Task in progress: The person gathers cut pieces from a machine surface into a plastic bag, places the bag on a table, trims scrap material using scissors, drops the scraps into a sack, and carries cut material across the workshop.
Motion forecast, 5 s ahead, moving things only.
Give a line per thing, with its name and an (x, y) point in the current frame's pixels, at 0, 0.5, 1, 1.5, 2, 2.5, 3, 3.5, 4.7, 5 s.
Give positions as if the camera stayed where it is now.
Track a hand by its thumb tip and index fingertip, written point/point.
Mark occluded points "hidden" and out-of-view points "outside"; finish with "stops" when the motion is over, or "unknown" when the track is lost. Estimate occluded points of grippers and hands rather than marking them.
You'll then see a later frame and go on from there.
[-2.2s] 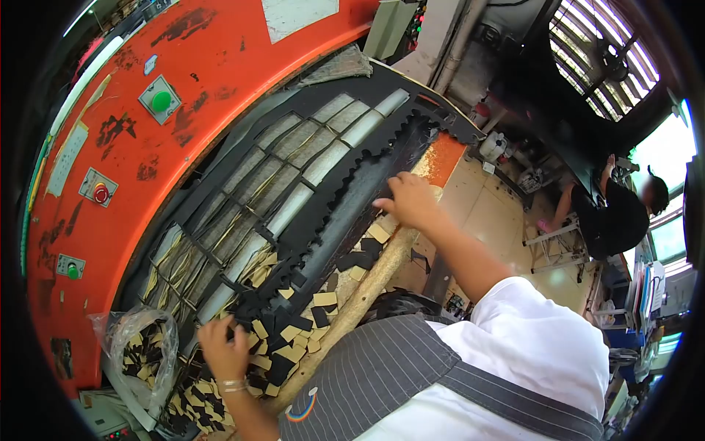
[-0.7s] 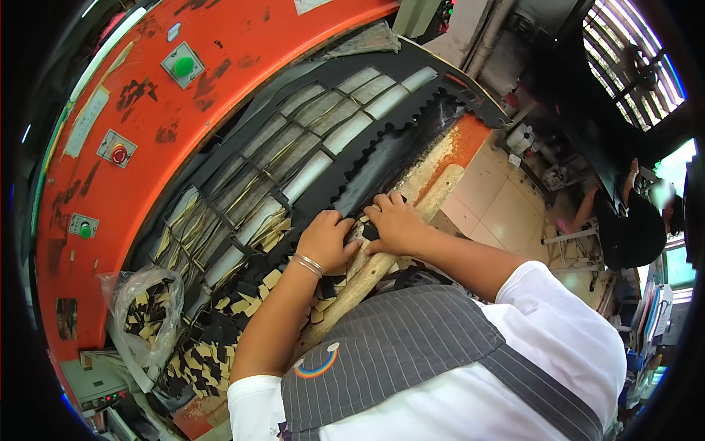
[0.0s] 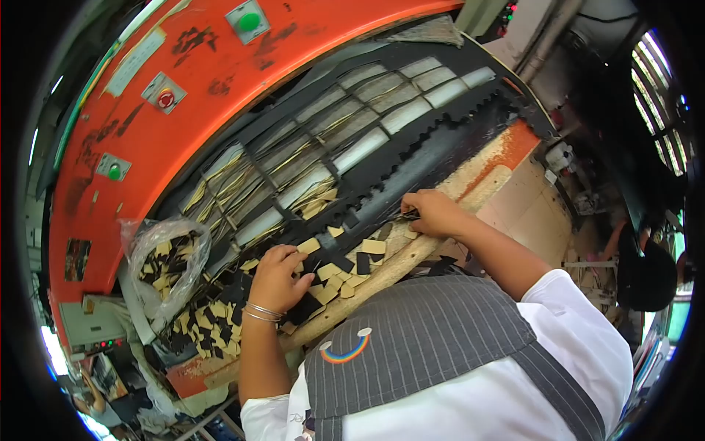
black die-cut scrap sheet with jagged edge: (325, 160) (325, 160) (325, 160) (325, 150) (330, 149) (330, 139) (311, 144) (306, 154) (263, 186) (263, 186)
bunch of small black and tan cut pieces: (303, 289) (303, 289) (303, 289) (303, 289) (303, 289) (303, 289) (297, 282) (306, 283) (267, 301) (264, 302)
left hand: (310, 277)/(304, 261) (309, 235)/(299, 224) (329, 234)/(324, 223) (342, 219)/(327, 209) (338, 220)/(329, 212) (316, 191)/(310, 186) (281, 207)/(287, 181) (285, 238)/(288, 216) (252, 324)/(207, 301) (285, 343)/(245, 297)
right hand: (415, 229)/(408, 210) (377, 242)/(367, 223) (392, 166)/(401, 160) (413, 170)/(418, 151) (370, 164)/(373, 157) (439, 127)/(449, 113) (336, 254)/(319, 219) (312, 193)/(303, 175) (369, 270)/(333, 218) (333, 303)/(289, 256)

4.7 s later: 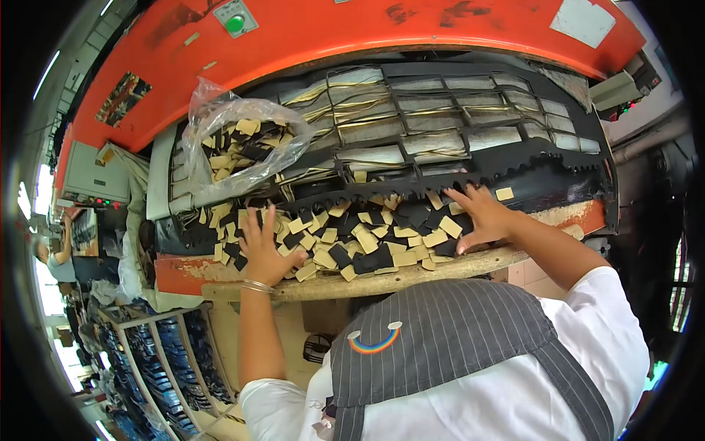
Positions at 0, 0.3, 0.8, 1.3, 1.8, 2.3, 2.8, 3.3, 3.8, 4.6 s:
clear plastic bag: (243, 141) (243, 141) (243, 141) (243, 141) (243, 141) (243, 141) (194, 127) (188, 139) (178, 142) (216, 142)
bunch of small black and tan cut pieces: (358, 237) (357, 236) (347, 232) (325, 234) (279, 171) (250, 119) (248, 129) (263, 127) (328, 245) (328, 245)
left hand: (307, 252)/(269, 206) (337, 288)/(322, 222) (339, 248)/(337, 211) (310, 241)/(314, 215) (271, 165)/(265, 142) (232, 118)/(232, 105) (211, 118)/(206, 108) (188, 132)/(191, 125) (202, 200)/(202, 188) (250, 190)/(246, 184)
right hand: (459, 254)/(448, 191) (412, 269)/(393, 203) (343, 262)/(324, 202) (314, 247)/(317, 201) (265, 170)/(281, 130) (229, 128)/(245, 105) (198, 158)/(205, 140) (192, 153)/(200, 145) (173, 145)/(166, 134) (293, 188)/(275, 180)

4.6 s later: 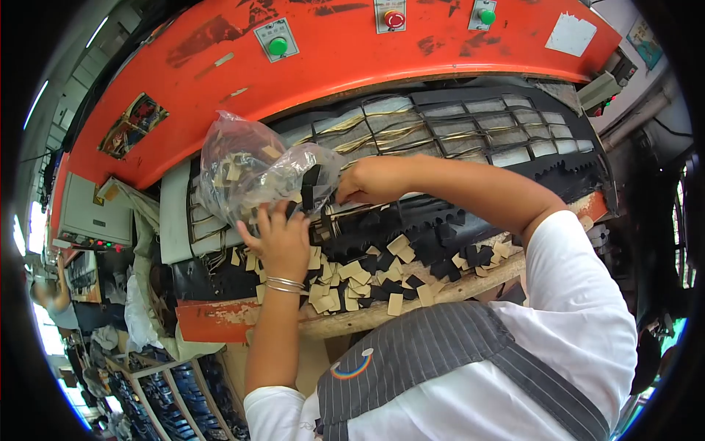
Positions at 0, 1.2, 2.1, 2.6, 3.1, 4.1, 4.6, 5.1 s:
black die-cut scrap sheet with jagged edge: (419, 141) (419, 141) (422, 161) (417, 148) (422, 162) stops
bunch of small black and tan cut pieces: (369, 273) (369, 273) (369, 273) (351, 279) (413, 269) (416, 259) (382, 250) (291, 196)
left hand: (309, 224)/(302, 217) (346, 227)/(336, 214) (369, 243)/(358, 229) (353, 209)/(343, 196) (365, 254)/(351, 254) (406, 302)/(396, 240) (385, 261)/(375, 241) (279, 180)/(283, 179)
right hand: (360, 217)/(338, 211) (406, 217)/(396, 205) (434, 278)/(432, 263) (391, 274)/(377, 246) (498, 218)/(502, 202) (447, 283)/(432, 229) (391, 268)/(377, 234) (282, 192)/(283, 172)

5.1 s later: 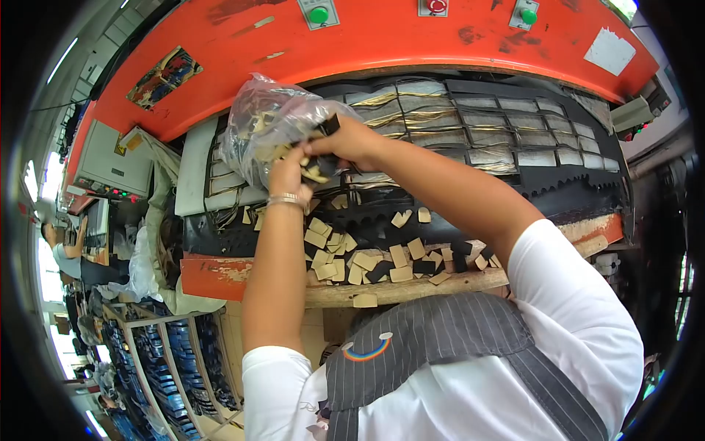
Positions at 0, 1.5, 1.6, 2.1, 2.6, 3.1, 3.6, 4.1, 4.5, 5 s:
clear plastic bag: (281, 127) (290, 141) stops
bunch of small black and tan cut pieces: (314, 160) (412, 243) (420, 246) (372, 240) stops
left hand: (304, 142)/(308, 141) (385, 287)/(396, 252) (390, 279)/(398, 246) (363, 310)/(371, 286) (367, 272)/(368, 253) (488, 252)/(493, 234) (445, 266)/(445, 251) (421, 232)/(398, 197) (418, 233)/(404, 205) (412, 223)/(386, 196)
right hand: (305, 152)/(309, 134) (498, 262)/(478, 248) (487, 264)/(466, 251) (480, 252)/(459, 232) (495, 258)/(493, 245) (531, 243)/(533, 228) (495, 249)/(500, 240) (499, 254)/(500, 242) (481, 263)/(474, 255) (483, 266)/(476, 257)

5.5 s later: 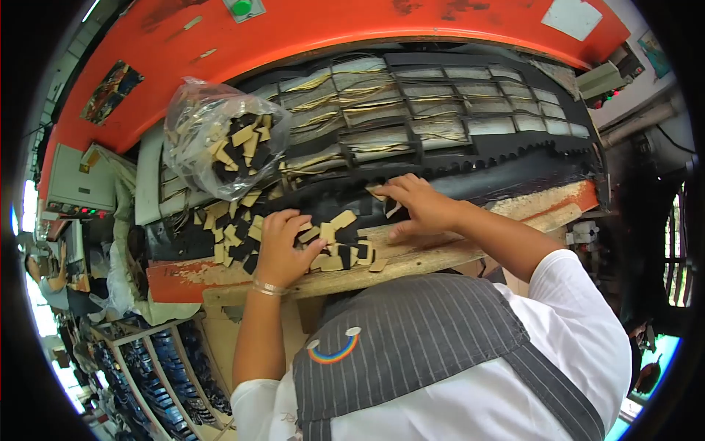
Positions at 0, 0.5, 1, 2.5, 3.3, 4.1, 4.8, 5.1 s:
clear plastic bag: (226, 137) (226, 137) (226, 137) (195, 121) (192, 122) (212, 138) stops
bunch of small black and tan cut pieces: (325, 237) (287, 242) (276, 223) (186, 115) (291, 249) stops
left hand: (319, 242)/(306, 220) (281, 254)/(249, 215) (298, 232)/(269, 203) (146, 109)/(163, 118) (195, 158)/(196, 159) (238, 218)/(227, 204) (264, 213)/(248, 200) (248, 211)/(242, 198)
right hand: (395, 230)/(378, 192) (333, 267)/(309, 218) (300, 252)/(272, 200) (191, 108)/(210, 95) (166, 131)/(169, 120) (305, 199)/(289, 194) (302, 221)/(281, 195) (298, 219)/(276, 202)

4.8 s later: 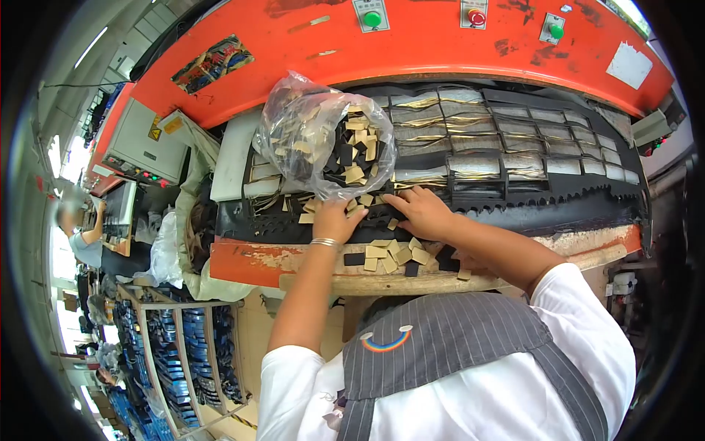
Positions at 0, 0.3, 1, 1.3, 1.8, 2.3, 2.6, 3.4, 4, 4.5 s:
black die-cut scrap sheet with jagged edge: (468, 149) (468, 149) (459, 153) (457, 149) (448, 158) (421, 155) (422, 147) (435, 136) (442, 139) (464, 156)
bunch of small black and tan cut pieces: (394, 254) (394, 254) (394, 254) (394, 254) (394, 254) (394, 254) (394, 254) (407, 214) (404, 214) (418, 245)
left hand: (365, 211)/(349, 197) (352, 206)/(345, 194) (324, 246)/(311, 218) (307, 238)/(305, 225) (293, 224)/(282, 217) (270, 179)/(263, 173) (267, 177)/(262, 170) (271, 165)/(268, 160) (258, 166)/(254, 157) (348, 243)/(329, 224)
right hand: (402, 224)/(388, 198) (401, 222)/(383, 202) (400, 208)/(394, 200) (400, 197)/(389, 185) (393, 169)/(395, 147) (297, 244)/(288, 224) (284, 244)/(282, 226) (344, 212)/(361, 209) (335, 246)/(330, 223) (429, 232)/(433, 206)

